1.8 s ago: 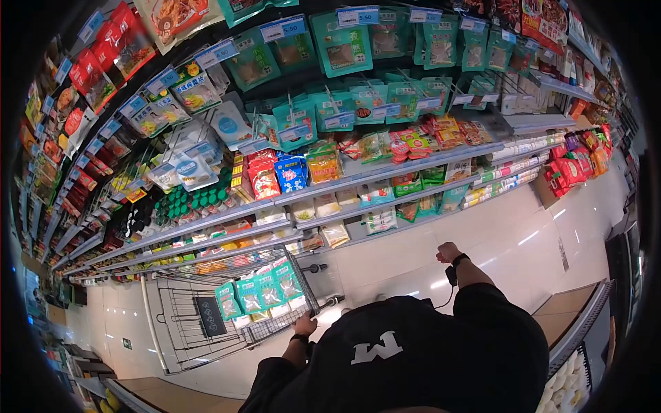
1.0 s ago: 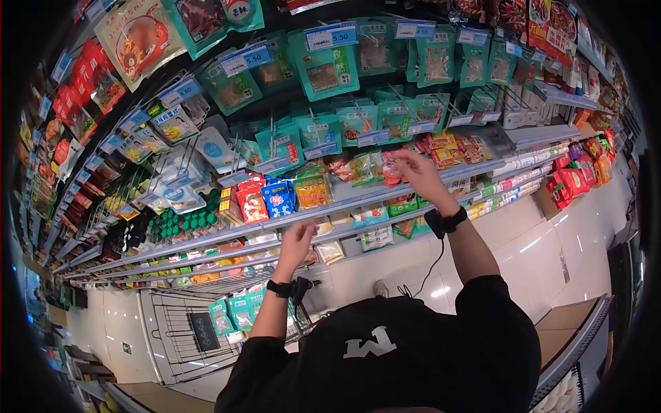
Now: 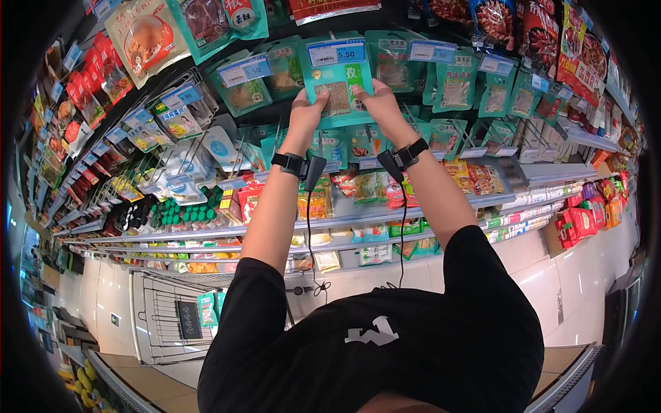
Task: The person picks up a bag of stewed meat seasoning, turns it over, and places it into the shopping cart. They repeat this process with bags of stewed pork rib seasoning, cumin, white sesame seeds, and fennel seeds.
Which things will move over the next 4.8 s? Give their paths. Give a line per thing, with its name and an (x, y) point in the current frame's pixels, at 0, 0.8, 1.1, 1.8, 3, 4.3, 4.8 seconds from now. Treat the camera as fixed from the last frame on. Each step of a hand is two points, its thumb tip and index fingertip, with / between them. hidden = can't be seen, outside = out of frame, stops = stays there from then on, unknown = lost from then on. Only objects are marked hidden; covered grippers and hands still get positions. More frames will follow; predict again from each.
teal bag of cumin: (338, 84) (340, 101) (335, 129) (279, 219) (288, 230) (276, 239) (281, 255)
left hand: (327, 91)/(325, 90) (301, 116)/(318, 116) (295, 152)/(312, 148) (238, 244)/(254, 238) (252, 255)/(266, 244) (241, 268)/(250, 253) (239, 281)/(254, 274)
right hand: (354, 88)/(354, 86) (374, 108)/(359, 109) (370, 139)/(355, 139) (299, 236)/(290, 234) (308, 248)/(299, 246) (281, 263)/(277, 254) (284, 276)/(284, 265)

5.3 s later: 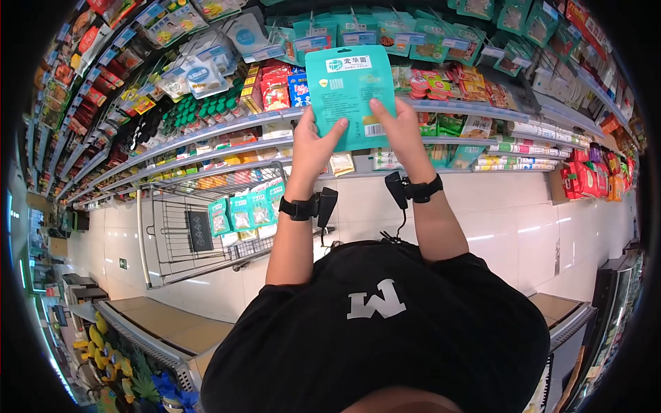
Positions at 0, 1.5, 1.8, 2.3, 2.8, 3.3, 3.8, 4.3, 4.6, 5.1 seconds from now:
teal bag of cumin: (351, 98) (251, 189) (188, 230) (182, 243) (158, 221) (178, 186) (220, 203) (232, 209) stops
left hand: (347, 120)/(336, 102) (262, 220)/(236, 203) (208, 260)/(190, 243) (176, 273)/(166, 263) (151, 241)/(149, 234) (168, 202)/(166, 197) (215, 213)/(211, 211) (229, 219)/(226, 214) (234, 222)/(233, 217) (236, 224)/(236, 221)
right hand: (373, 101)/(367, 99) (262, 200)/(265, 184) (203, 252)/(208, 219) (187, 247)/(186, 243) (168, 224)/(170, 219) (186, 190)/(190, 187) (228, 211)/(235, 207) (241, 217)/(247, 215) (245, 217)/(251, 214) (245, 217)/(252, 213)

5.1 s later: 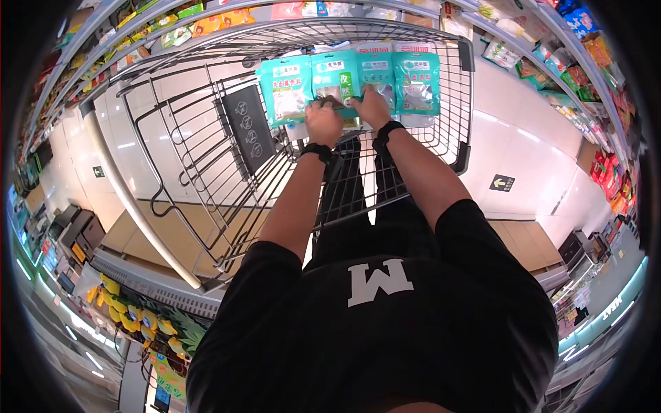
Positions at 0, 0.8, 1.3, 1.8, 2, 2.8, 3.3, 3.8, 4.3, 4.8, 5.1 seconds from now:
left hand: (336, 113)/(331, 107) (410, 188)/(401, 177) (449, 176)/(442, 164) (630, 204)/(629, 192) unknown
right hand: (354, 102)/(365, 94) (508, 192)/(507, 187) (541, 211)/(539, 212) (626, 197)/(627, 188) unknown

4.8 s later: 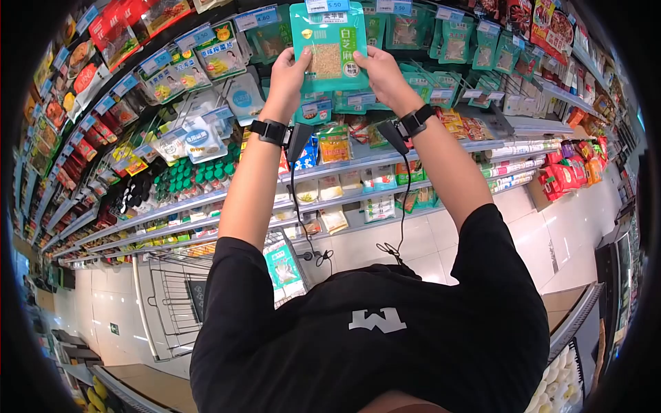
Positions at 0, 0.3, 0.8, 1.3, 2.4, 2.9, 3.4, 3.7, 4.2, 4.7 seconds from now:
teal bag of white sesame seeds: (329, 47) (336, 88) (367, 197) (332, 235) (256, 243) (262, 242) (245, 244) (235, 247) (220, 257) (259, 266)
left hand: (308, 51)/(311, 52) (328, 101)/(322, 92) (366, 225)/(360, 210) (309, 268)/(320, 253) (225, 289)/(242, 279) (231, 290)/(248, 280) (223, 288)/(233, 277) (242, 304)/(234, 286) (205, 284)/(204, 275) (248, 276)/(239, 270)
right hand: (354, 54)/(347, 52) (366, 94)/(358, 92) (405, 210)/(393, 205) (371, 252)/(358, 246) (290, 265)/(269, 261) (298, 259)/(275, 257) (267, 262)/(274, 240) (235, 273)/(231, 258) (220, 271)/(220, 262) (257, 270)/(266, 261)

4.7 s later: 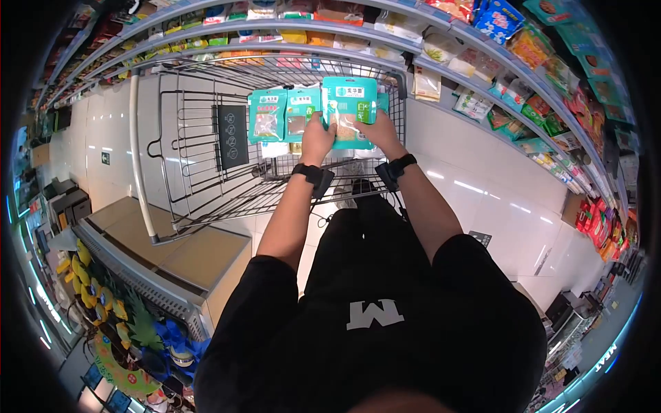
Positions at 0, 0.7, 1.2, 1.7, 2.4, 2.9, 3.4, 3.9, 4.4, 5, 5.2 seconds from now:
teal bag of white sesame seeds: (349, 113) (337, 113) stops
left hand: (334, 126)/(321, 111) (330, 124)/(323, 113) (330, 134)/(326, 123) (308, 218)/(302, 204) (457, 178)/(452, 170) (609, 157)/(605, 137) unknown
right hand: (355, 123)/(368, 114) (341, 121)/(358, 108) (354, 126)/(367, 108) (418, 182)/(418, 173) (527, 195)/(524, 189) (616, 175)/(616, 161) unknown

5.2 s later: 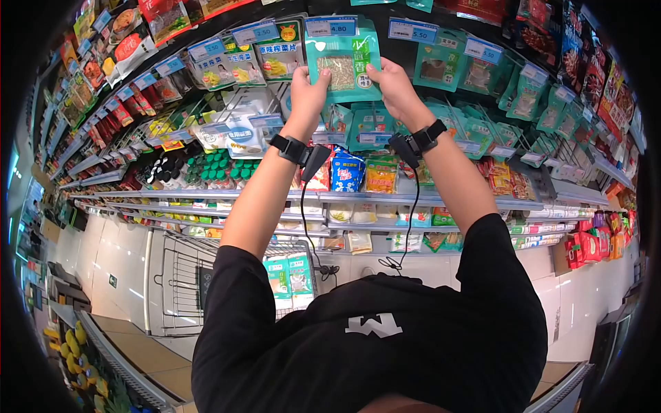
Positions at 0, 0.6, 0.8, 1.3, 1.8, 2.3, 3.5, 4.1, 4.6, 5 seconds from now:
teal bag of fennel seeds: (344, 60) (342, 123) (348, 150) (397, 199) (414, 225) (443, 218) (426, 253) (272, 291) (239, 294) (272, 281)
left hand: (328, 71)/(319, 69) (319, 141)/(317, 138) (320, 165)/(325, 160) (357, 212)/(368, 204) (383, 241)/(388, 224) (426, 256)/(421, 227) (390, 276)/(397, 262) (296, 321)/(284, 300) (234, 302)/(229, 293) (273, 291)/(268, 288)
right hand: (365, 66)/(358, 62) (379, 133)/(367, 128) (388, 153)/(373, 150) (426, 198)/(409, 196) (441, 218)/(422, 217) (431, 240)/(423, 219) (450, 241)/(424, 243) (276, 296)/(277, 280) (252, 293)/(261, 280) (276, 289)/(290, 267)

